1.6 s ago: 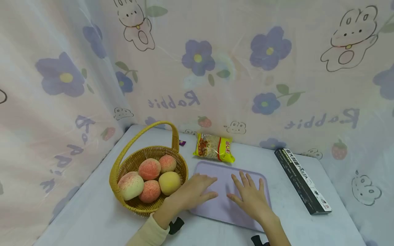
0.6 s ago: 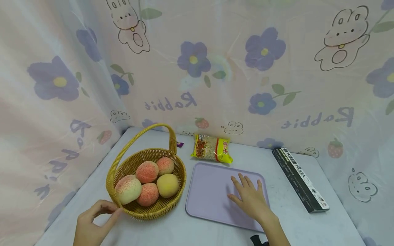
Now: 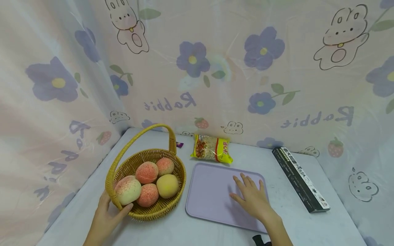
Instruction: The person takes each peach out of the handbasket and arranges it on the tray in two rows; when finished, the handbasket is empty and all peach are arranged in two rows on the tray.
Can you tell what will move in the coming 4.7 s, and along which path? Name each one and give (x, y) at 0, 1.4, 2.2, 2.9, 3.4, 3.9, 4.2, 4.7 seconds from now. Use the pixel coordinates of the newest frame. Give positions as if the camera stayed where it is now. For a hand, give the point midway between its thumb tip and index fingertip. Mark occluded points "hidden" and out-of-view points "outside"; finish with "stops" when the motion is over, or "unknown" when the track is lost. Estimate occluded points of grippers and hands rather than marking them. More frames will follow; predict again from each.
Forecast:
pink and cream peach: (127, 190) (127, 190) (127, 190) (127, 192) (127, 191) (127, 190) (129, 183) (152, 167)

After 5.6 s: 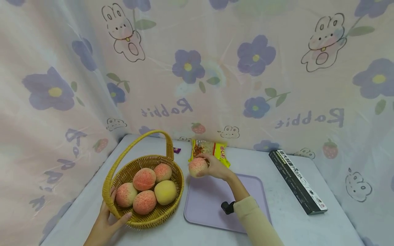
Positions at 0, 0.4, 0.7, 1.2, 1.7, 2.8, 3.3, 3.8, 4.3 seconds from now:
pink and cream peach: (198, 167) (201, 173) (201, 174) (200, 177) stops
right hand: (196, 167) (198, 172) (200, 174) (200, 176) (200, 177) (160, 167) (137, 173) (135, 180) (139, 182)

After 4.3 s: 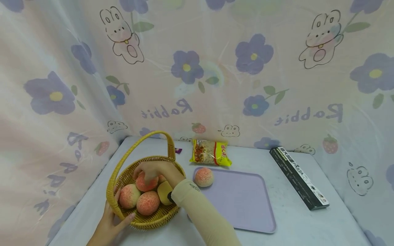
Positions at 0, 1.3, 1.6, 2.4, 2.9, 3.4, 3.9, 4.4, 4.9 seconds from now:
pink peach: (147, 180) (155, 169) (172, 161) (222, 167) (224, 174) (226, 176) stops
right hand: (141, 183) (151, 168) (170, 161) (221, 165) (224, 172) stops

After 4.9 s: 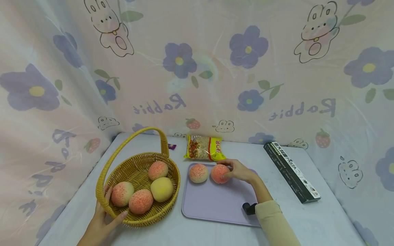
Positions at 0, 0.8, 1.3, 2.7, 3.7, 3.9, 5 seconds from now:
pink and yellow peach: (158, 171) (158, 171) (157, 172) (156, 173) (165, 163) (183, 159) (246, 174)
right hand: (220, 170) (174, 161) (154, 168) (155, 175) (164, 162) (183, 159) (248, 173)

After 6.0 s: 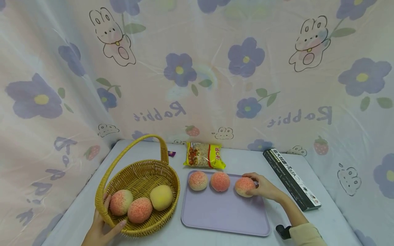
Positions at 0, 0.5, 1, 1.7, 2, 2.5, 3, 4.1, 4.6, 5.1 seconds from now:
yellow peach with red blush: (161, 197) (161, 197) (161, 197) (161, 197) (161, 197) (161, 198) (159, 196) (160, 182) (176, 182) (195, 195)
right hand: (246, 185) (240, 176) (200, 169) (164, 185) (160, 190) (161, 195) (158, 195) (158, 182) (177, 182) (195, 195)

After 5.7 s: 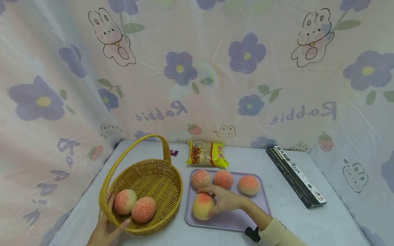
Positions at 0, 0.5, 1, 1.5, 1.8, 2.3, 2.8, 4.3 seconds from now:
pink peach: (143, 210) (143, 210) (143, 210) (143, 210) (143, 210) (143, 210) (144, 211) (152, 183)
right hand: (203, 206) (203, 208) (202, 208) (178, 192) (147, 186) (133, 205) (139, 212) (149, 180)

